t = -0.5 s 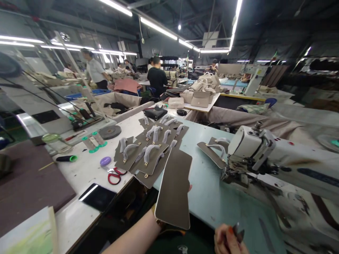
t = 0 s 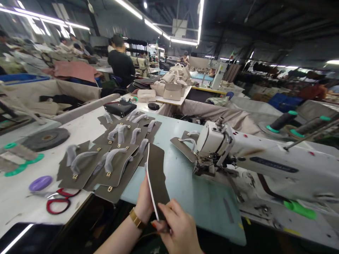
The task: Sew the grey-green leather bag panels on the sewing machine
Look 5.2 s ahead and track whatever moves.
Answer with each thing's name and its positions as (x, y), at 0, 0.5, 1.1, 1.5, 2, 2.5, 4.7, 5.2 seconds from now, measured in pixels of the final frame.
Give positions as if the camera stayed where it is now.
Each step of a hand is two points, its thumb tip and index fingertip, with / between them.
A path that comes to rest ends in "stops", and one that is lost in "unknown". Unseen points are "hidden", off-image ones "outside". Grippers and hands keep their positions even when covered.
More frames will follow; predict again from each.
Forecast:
grey-green leather panel with wrapped handle: (157, 182) (174, 179) (184, 184) (174, 202) (162, 207) (171, 209) (166, 184) (167, 184)
pink thread snips: hidden hidden hidden hidden (194, 200) (200, 208) hidden hidden
right hand: (156, 221)/(156, 207) (161, 208)/(161, 192) (176, 196)/(174, 197) (206, 197)/(204, 205) (184, 196)/(183, 199) (188, 201)/(190, 211) unknown

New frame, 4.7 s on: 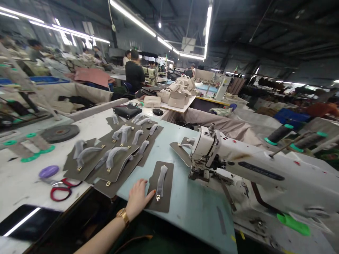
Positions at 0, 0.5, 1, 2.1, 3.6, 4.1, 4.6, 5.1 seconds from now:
grey-green leather panel with wrapped handle: (161, 186) (162, 185) (162, 182) (178, 161) (186, 156) (185, 157) (185, 154) (185, 152)
pink thread snips: hidden hidden (210, 215) (188, 192) (194, 180) (195, 179) (195, 180) (192, 185)
left hand: (153, 189)/(149, 182) (160, 188)/(154, 181) (162, 184)/(163, 183) (181, 173)/(181, 176) (189, 170)/(187, 172) (189, 169)/(187, 172) (189, 168)/(186, 171) (189, 166)/(185, 169)

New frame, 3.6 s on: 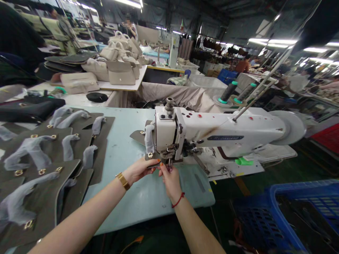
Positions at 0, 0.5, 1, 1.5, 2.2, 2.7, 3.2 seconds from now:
grey-green leather panel with wrapped handle: (151, 147) (150, 148) (150, 145) (148, 143) (137, 155) (141, 169) (141, 169)
pink thread snips: (169, 168) (169, 166) (169, 167) (168, 174) (173, 175) (188, 179) (177, 182)
left hand: (160, 161)/(159, 162) (160, 159)/(159, 162) (159, 158)/(158, 162) (159, 156)/(156, 160) (161, 160)/(162, 169) (168, 176)/(169, 185) (153, 136)/(153, 136)
right hand: (162, 162)/(159, 174) (163, 161)/(160, 173) (163, 162)/(161, 175) (161, 169)/(158, 179) (165, 173)/(162, 181) (180, 177)/(176, 182) (176, 182)/(175, 181)

